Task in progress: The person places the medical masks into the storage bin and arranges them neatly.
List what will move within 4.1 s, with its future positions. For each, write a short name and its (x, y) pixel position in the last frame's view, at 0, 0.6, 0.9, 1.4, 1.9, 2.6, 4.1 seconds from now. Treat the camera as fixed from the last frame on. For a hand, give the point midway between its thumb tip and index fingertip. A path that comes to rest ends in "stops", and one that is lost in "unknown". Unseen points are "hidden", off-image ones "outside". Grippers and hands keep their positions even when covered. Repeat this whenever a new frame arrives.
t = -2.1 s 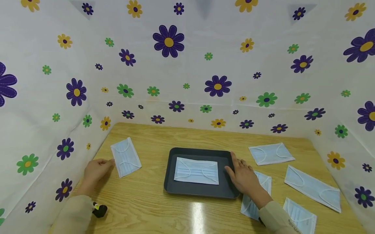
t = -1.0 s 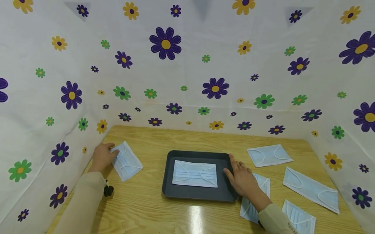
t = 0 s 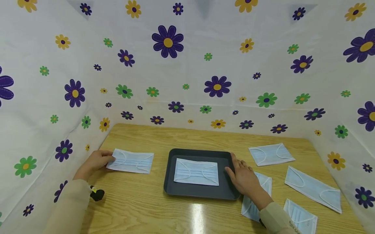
light blue medical mask: (131, 161) (133, 158) (136, 157) (153, 157) (168, 161) (185, 165) (197, 168)
left hand: (118, 155) (123, 155) (125, 153) (140, 151) (155, 153) (172, 158) (185, 159)

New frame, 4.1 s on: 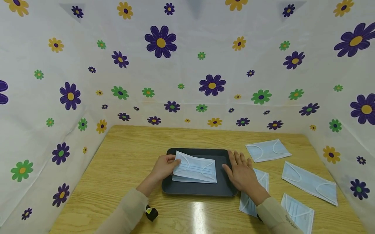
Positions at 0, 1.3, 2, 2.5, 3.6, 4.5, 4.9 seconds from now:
left hand: (182, 158) (178, 160) (174, 159) (174, 151) unknown

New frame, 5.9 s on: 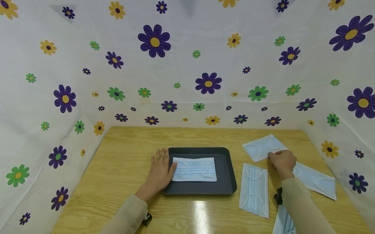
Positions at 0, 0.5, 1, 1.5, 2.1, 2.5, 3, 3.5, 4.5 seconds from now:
light blue medical mask: (265, 148) (262, 151) (263, 150) (266, 146) (249, 146) (240, 153) (228, 160) (215, 166) (202, 169)
right hand: (271, 155) (271, 156) (272, 150) (275, 144) (257, 141) (245, 146) (232, 150) (218, 155) (203, 158)

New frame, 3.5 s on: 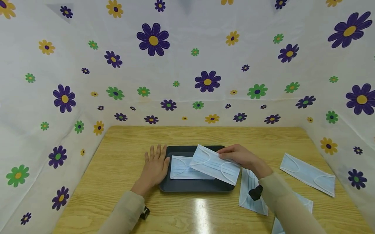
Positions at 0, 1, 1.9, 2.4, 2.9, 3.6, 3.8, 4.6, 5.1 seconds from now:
light blue medical mask: (215, 164) (202, 168) (196, 167) (194, 166) stops
right hand: (218, 154) (203, 156) (196, 154) (197, 151) (200, 151) (201, 151) (201, 151) (202, 149) (205, 147)

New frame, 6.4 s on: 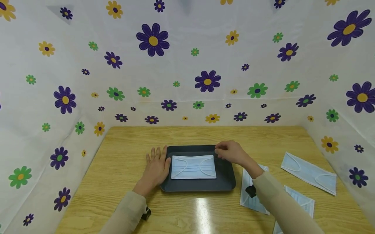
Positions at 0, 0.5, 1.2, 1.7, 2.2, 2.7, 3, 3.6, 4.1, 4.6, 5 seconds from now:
light blue medical mask: (254, 187) (254, 187) (254, 187) (254, 187) (255, 187) (255, 187) (255, 186) (256, 186) (257, 184) (256, 183) (258, 180)
right hand: (216, 149) (236, 148) (260, 163) (266, 176) (265, 181) (266, 183) (266, 184) (264, 177) (264, 172) (263, 171) (264, 167)

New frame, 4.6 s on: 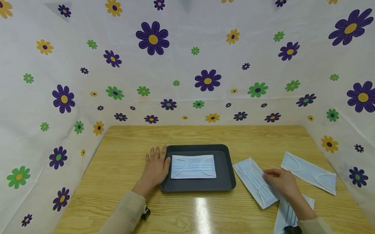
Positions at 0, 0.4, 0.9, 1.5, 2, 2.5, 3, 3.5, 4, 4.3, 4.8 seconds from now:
light blue medical mask: (257, 183) (258, 179) (257, 173) (251, 165) (237, 162) (222, 160) (210, 164) (204, 166) (199, 167) stops
right hand: (263, 171) (264, 167) (262, 160) (250, 151) (237, 147) (222, 148) (210, 151) (203, 153) stops

